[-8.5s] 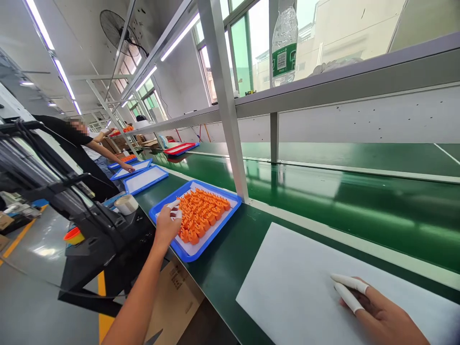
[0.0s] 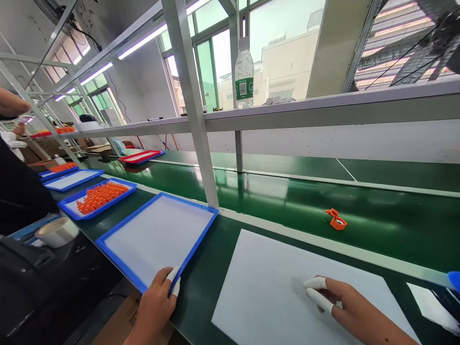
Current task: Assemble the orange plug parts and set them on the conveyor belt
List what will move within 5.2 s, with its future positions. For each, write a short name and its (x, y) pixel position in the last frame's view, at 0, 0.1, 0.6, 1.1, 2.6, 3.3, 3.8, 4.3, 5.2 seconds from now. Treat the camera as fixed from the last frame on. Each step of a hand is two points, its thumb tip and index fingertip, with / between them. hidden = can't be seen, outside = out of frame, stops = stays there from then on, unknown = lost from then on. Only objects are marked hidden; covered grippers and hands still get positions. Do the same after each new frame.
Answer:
orange plug: (336, 221) (336, 221) (336, 221) (336, 221) (279, 254) (290, 254) (296, 257) (295, 256) (302, 261)
blue tray with white liner: (158, 237) (159, 237) (169, 231) stops
left hand: (165, 291)/(173, 287) (164, 292)/(173, 287) (231, 262)/(235, 252) (304, 227)/(296, 213) (271, 261)/(277, 252) (280, 271)/(286, 256) (277, 273)/(285, 263) stops
right hand: (316, 301)/(305, 295) (321, 302)/(307, 292) (309, 285)/(301, 283) (304, 266)/(296, 268) (288, 270)/(284, 261) (292, 269)/(290, 259) (293, 276)/(286, 263) (292, 275)/(285, 264) (296, 276)/(290, 267)

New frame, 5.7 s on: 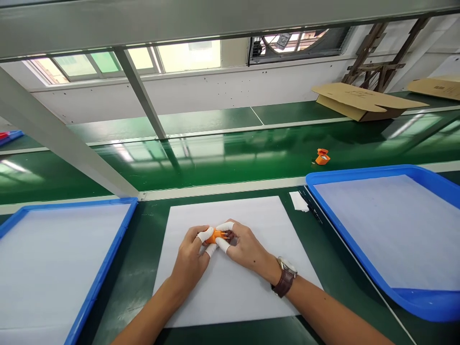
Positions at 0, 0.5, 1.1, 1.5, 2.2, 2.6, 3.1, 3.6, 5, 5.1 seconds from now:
orange plug: (218, 236) (219, 236) (202, 226) (124, 200) (113, 212) (113, 213) (117, 207) stops
orange plug: (322, 157) (322, 157) (322, 157) (322, 157) (322, 157) (322, 157) (322, 157) (322, 157) (200, 257) (203, 249)
left hand: (210, 242)/(215, 232) (212, 241)/(219, 234) (206, 235)/(202, 221) (127, 207)/(121, 200) (119, 219)/(113, 211) (119, 221)/(114, 213) (151, 201)/(147, 191) (253, 175)/(247, 165) (209, 240)/(211, 229) (207, 238)/(209, 228)
right hand: (221, 239)/(215, 234) (220, 238)/(215, 236) (222, 236)/(214, 233) (224, 241)/(215, 243) (224, 243)/(213, 245) (220, 245)/(213, 248) (238, 210)/(231, 214) (238, 210)/(239, 215) (216, 240)/(215, 238) (217, 241)/(214, 227)

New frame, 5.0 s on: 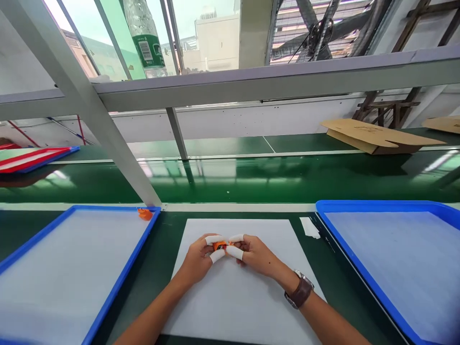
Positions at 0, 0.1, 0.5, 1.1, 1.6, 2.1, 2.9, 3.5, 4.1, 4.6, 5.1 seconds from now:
orange plug: (223, 246) (225, 242) (220, 232) (228, 232) (227, 232) (226, 232) (232, 237) (231, 238) (232, 240) (223, 236) (223, 241)
right hand: (230, 250)/(228, 249) (230, 252)/(227, 239) (233, 252)/(226, 242) (236, 248)/(230, 241) (232, 249)/(230, 245) (230, 250)/(230, 250) (234, 249)/(231, 246) (232, 249)/(232, 248) (232, 249)/(232, 248) (245, 231)/(240, 230) (238, 243)/(232, 234)

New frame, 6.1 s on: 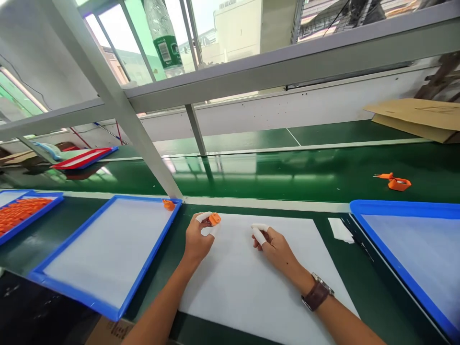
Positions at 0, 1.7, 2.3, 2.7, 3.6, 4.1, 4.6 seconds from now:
orange plug: (214, 219) (165, 205) stops
orange plug: (397, 183) (397, 183) (397, 183) (397, 183) (356, 197) (253, 241) (241, 238)
left hand: (218, 225)/(214, 215) (169, 226)/(177, 219) (273, 212)/(274, 206) (327, 195)/(319, 188) (283, 204)/(285, 194) (242, 238)/(246, 231) (236, 236)/(239, 230)
right hand: (256, 230)/(251, 231) (254, 239)/(249, 238) (268, 228)/(265, 226) (272, 232)/(266, 224) (271, 229)/(268, 228) (264, 234)/(260, 229) (246, 246)/(239, 236)

